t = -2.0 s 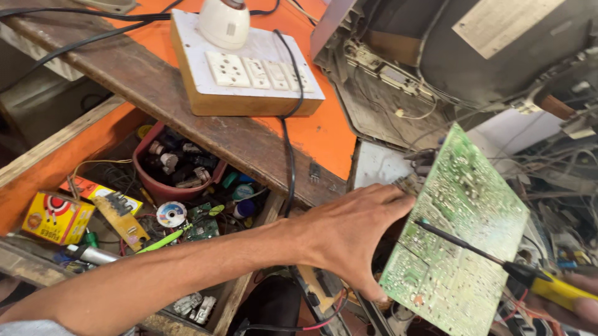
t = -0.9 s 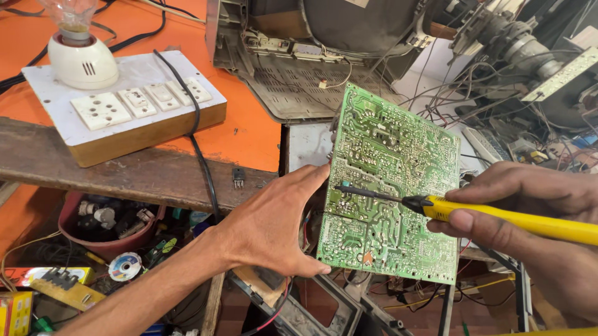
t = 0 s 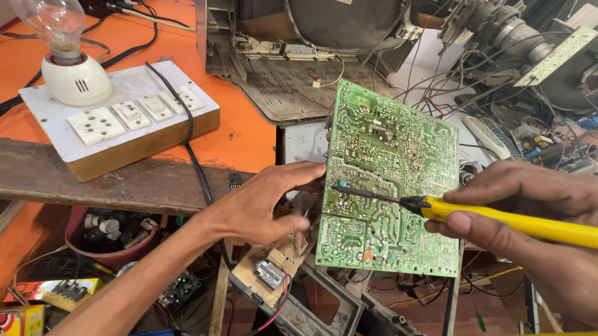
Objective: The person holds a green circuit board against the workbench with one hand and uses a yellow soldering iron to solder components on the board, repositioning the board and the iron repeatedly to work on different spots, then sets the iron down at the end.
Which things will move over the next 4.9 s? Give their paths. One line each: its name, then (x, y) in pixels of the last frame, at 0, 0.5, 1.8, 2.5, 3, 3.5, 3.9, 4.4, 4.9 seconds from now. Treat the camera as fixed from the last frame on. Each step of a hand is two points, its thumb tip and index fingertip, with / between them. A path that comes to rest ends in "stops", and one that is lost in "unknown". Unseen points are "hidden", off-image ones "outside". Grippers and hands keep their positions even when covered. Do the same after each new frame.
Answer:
green circuit board: (391, 182) (399, 183) (401, 180) stops
yellow soldering iron: (464, 214) (474, 218) (477, 218) (472, 243) (468, 255) (466, 277) (459, 286) (457, 286) (454, 279)
left hand: (305, 231)/(325, 165) (322, 219)/(332, 166) (324, 210)/(338, 165) (322, 211)/(340, 167) stops
right hand: (459, 216)/(454, 204) (470, 222)/(464, 210) (468, 219)/(461, 207) (471, 249)/(468, 237) (467, 262)/(462, 243) (455, 277)/(456, 265) (449, 284)/(449, 270) (448, 289)/(444, 270) (438, 276)/(436, 261)

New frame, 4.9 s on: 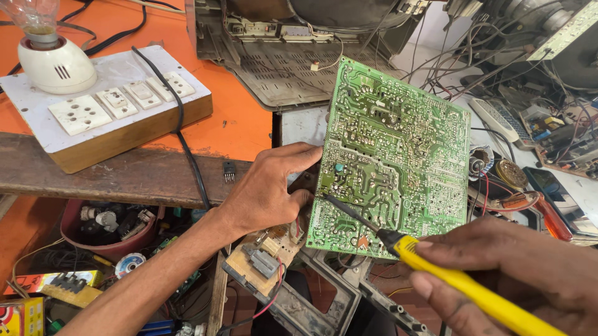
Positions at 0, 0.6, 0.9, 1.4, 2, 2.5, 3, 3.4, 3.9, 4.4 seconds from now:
green circuit board: (392, 163) (393, 161) (392, 159) (394, 157) (412, 155) (490, 186) outside outside outside outside
yellow soldering iron: (441, 271) (441, 261) (439, 254) (443, 248) (486, 246) (583, 300) outside outside outside outside
left hand: (305, 195)/(327, 150) (307, 193)/(325, 145) (307, 190)/(323, 144) (309, 186)/(329, 141) (323, 182)/(352, 135) (402, 190)/(418, 161) (543, 243)/(536, 200) outside outside outside
right hand: (424, 267)/(422, 250) (428, 264)/(426, 246) (425, 258)/(426, 244) (428, 253)/(425, 235) (478, 252)/(477, 239) (579, 300)/(573, 282) outside outside outside outside

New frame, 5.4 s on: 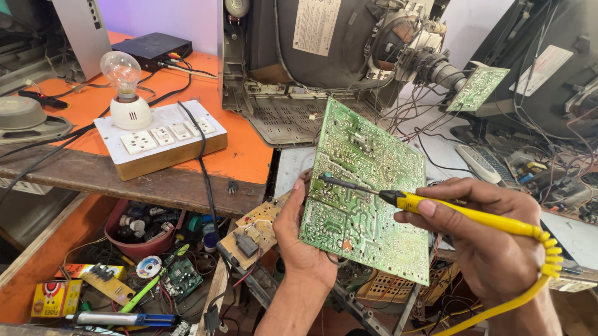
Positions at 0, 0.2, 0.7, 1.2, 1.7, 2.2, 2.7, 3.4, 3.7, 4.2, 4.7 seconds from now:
yellow soldering iron: (433, 206) (431, 205) (435, 202) (434, 198) (429, 198) (429, 197) (418, 186) (414, 177) (409, 173) (408, 176) (439, 187)
right hand: (431, 207)/(420, 195) (425, 208)/(419, 192) (425, 203)/(419, 191) (419, 201)/(415, 188) (412, 200)/(410, 187) (416, 203)/(415, 190) (412, 192)/(404, 177) (395, 184)/(393, 170) (392, 180)/(390, 167) (392, 180)/(390, 170) (424, 184)/(420, 174)

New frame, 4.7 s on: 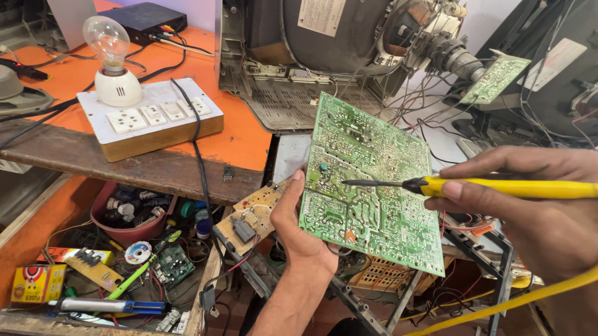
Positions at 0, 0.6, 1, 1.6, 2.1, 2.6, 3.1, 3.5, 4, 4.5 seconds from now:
yellow soldering iron: (469, 187) (466, 185) (463, 188) (461, 187) (457, 191) (461, 188) (466, 180) (430, 174) (416, 164) (415, 154)
right hand: (452, 183)/(446, 170) (446, 186)/(445, 171) (443, 191)/(441, 175) (441, 193)/(441, 178) (435, 198)/(431, 182) (435, 191)/(435, 179) (442, 180)/(441, 167) (413, 175)/(412, 165) (397, 170)/(395, 158) (399, 156)/(396, 147)

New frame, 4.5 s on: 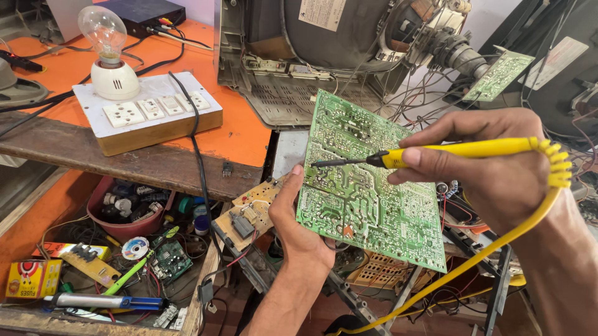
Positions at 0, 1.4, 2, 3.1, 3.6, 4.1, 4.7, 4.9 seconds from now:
yellow soldering iron: (425, 154) (430, 149) (434, 146) (438, 150) (436, 147) (439, 148) (470, 157) (468, 156)
left hand: (294, 169)/(317, 164) (291, 167)/(315, 159) (295, 161)/(322, 142) (297, 164)/(311, 147) (305, 161)/(312, 143) stops
right hand: (408, 156)/(405, 146) (417, 152)/(412, 142) (420, 148)/(415, 139) (420, 153)/(415, 143) (418, 149)/(414, 140) (414, 149)/(411, 138) (451, 156)/(449, 147) (449, 156)/(445, 148)

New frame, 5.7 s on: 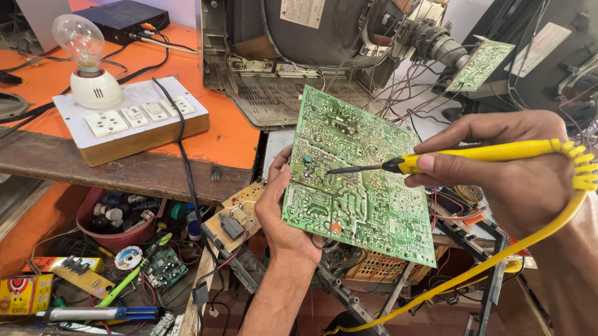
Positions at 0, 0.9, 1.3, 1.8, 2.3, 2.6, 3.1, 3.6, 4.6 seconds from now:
yellow soldering iron: (444, 158) (440, 152) (438, 156) (456, 179) (434, 193) (428, 195) (420, 191) (421, 184) (434, 176)
left hand: (283, 167)/(294, 146) (282, 169)/(294, 147) (283, 168)/(295, 147) (271, 174)/(290, 148) (288, 189)/(294, 157) (289, 194)/(296, 158) (286, 189)/(297, 157) (286, 191)/(298, 160) (288, 184)/(300, 155)
right hand: (423, 162)/(423, 151) (411, 154)/(411, 149) (410, 163)/(411, 154) (435, 175)/(431, 160) (432, 189)/(423, 176) (429, 191)/(418, 179) (410, 196)/(405, 181) (410, 192)/(407, 175) (423, 187)/(414, 169)

